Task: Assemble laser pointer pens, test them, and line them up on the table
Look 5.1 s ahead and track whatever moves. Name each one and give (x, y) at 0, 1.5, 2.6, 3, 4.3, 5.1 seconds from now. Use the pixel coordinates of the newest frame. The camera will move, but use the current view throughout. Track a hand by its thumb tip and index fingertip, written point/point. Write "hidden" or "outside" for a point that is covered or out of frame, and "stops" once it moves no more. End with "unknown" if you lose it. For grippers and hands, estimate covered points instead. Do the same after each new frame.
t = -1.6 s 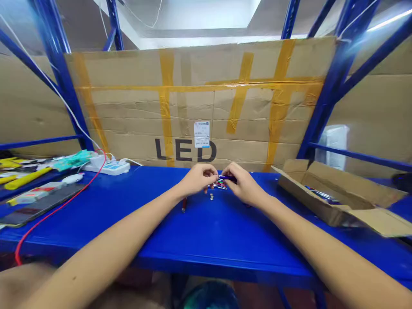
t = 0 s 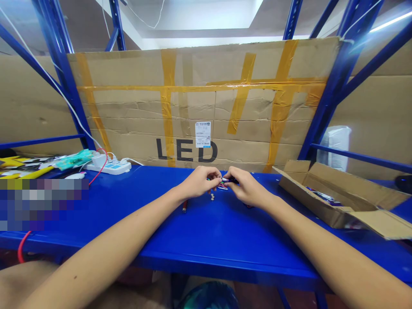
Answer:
purple laser pen body: (230, 179) (214, 163) (215, 173) (217, 178) (217, 170) (221, 174)
left hand: (222, 181)/(222, 183) (208, 160)/(203, 162) (219, 176)/(220, 177) (223, 181)/(222, 176) (218, 172)/(217, 172) (221, 176)/(220, 181)
right hand: (229, 183)/(227, 184) (237, 198)/(240, 198) (222, 178)/(217, 180) (226, 178)/(218, 181) (233, 173)/(222, 171) (225, 177)/(219, 179)

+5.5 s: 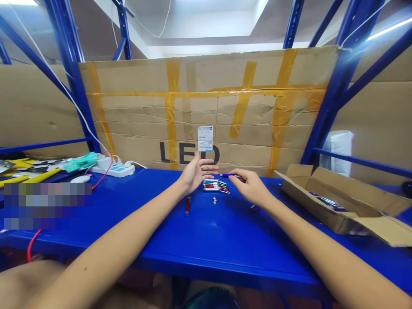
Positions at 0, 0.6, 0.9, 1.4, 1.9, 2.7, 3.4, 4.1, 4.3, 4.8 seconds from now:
left hand: (200, 150)/(216, 163) (195, 151)/(214, 161) (197, 153)/(216, 164) (198, 154)/(217, 165) (198, 154)/(217, 165) (199, 154)/(218, 166) (199, 154)/(218, 165) (199, 154)/(218, 166) (200, 154)/(218, 166) (220, 172)/(222, 172)

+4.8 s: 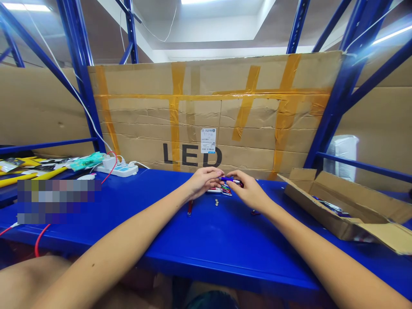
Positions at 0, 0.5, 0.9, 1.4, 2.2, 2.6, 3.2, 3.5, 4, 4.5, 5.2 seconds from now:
purple laser pen body: (229, 179) (219, 172) (220, 168) (219, 169) (215, 179) (215, 181) (212, 181) (212, 181) (212, 181) hidden hidden
red laser pen body: (190, 207) (190, 207) (190, 207) (190, 207) (190, 207) (190, 207) (190, 207) (190, 207) (194, 212) (234, 186) (229, 192)
purple pen end cap with keychain clip: hidden (229, 175) (228, 170) (228, 169) (225, 180) (223, 182) (223, 182) (223, 182) (223, 182) hidden hidden
left hand: (223, 174)/(224, 175) (214, 172)/(214, 171) (216, 169)/(215, 168) (214, 169)/(213, 169) (210, 178)/(212, 177) (210, 179)/(213, 180) (201, 177)/(202, 176) (193, 197)/(192, 193) (195, 200)/(197, 199) (211, 195)/(216, 197) (211, 200)/(212, 200)
right hand: (227, 181)/(225, 178) (232, 176)/(231, 176) (226, 171)/(228, 170) (225, 170)/(230, 170) (227, 179)/(223, 181) (225, 181)/(222, 184) (229, 178)/(225, 181) (219, 183)/(215, 189) (197, 223)/(200, 223) (235, 193)/(229, 191) (228, 199)/(225, 196)

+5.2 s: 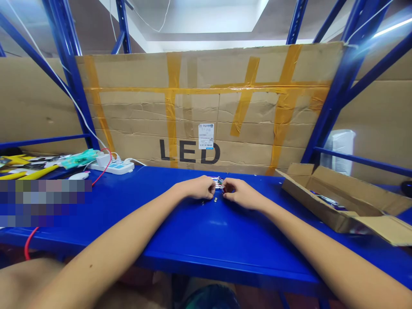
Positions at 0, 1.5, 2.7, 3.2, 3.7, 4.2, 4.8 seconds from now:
left hand: (210, 196)/(211, 196) (213, 198)/(216, 201) (215, 196)/(219, 196) (215, 195)/(216, 196) (220, 185)/(223, 186) (207, 200)/(201, 199) (207, 199)/(203, 197)

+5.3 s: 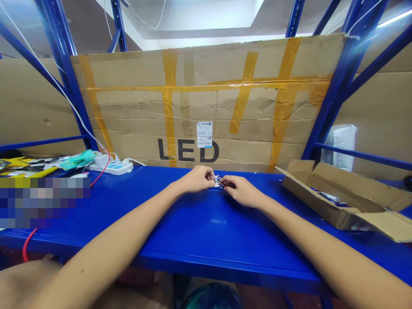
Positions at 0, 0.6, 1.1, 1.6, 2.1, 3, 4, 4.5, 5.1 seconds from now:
red laser pen body: (227, 184) (228, 181) (227, 177) (229, 179) (230, 180) (220, 181) (215, 174) (212, 173) (220, 178)
red pen end cap with keychain clip: hidden hidden hidden hidden hidden (254, 205) (254, 205) (243, 194) (228, 180)
left hand: (212, 184)/(213, 184) (217, 182)/(217, 182) (221, 176)/(220, 179) (222, 181)/(222, 182) (223, 181)/(223, 182) (224, 183)/(226, 185) (213, 167)/(209, 169) (220, 176)/(217, 175) (223, 181)/(224, 182)
right hand: (227, 188)/(219, 187) (226, 185)/(222, 180) (226, 176)/(223, 179) (227, 181)/(223, 183) (228, 181)/(227, 183) (226, 180)/(234, 190) (235, 176)/(246, 184) (239, 205)/(239, 206) (226, 178)/(230, 182)

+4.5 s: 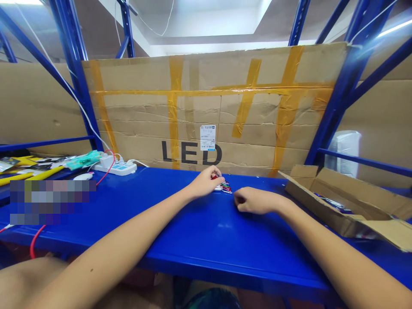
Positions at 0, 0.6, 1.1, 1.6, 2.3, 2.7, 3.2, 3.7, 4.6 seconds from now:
red laser pen body: (216, 176) (223, 181) (225, 182) (224, 183) (223, 181) (221, 178) (225, 181) (226, 181) (228, 183)
red pen end cap with keychain clip: (246, 198) (232, 184) (231, 182) (231, 183) (230, 181) (233, 179) (238, 191) (238, 191) hidden
left hand: (224, 179)/(221, 178) (226, 184)/(227, 186) (227, 184)/(227, 186) (226, 186)/(229, 179) (223, 182)/(223, 183) (216, 177)/(218, 178) (223, 184)/(224, 181) (227, 171)/(226, 173) (204, 154)/(221, 169)
right hand: (242, 208)/(242, 210) (229, 181)/(233, 185) (232, 182)/(236, 182) (232, 183)/(233, 187) (231, 181)/(232, 186) (237, 178)/(236, 180) (229, 184)/(230, 190) (230, 179)/(234, 188) (232, 180)/(233, 188)

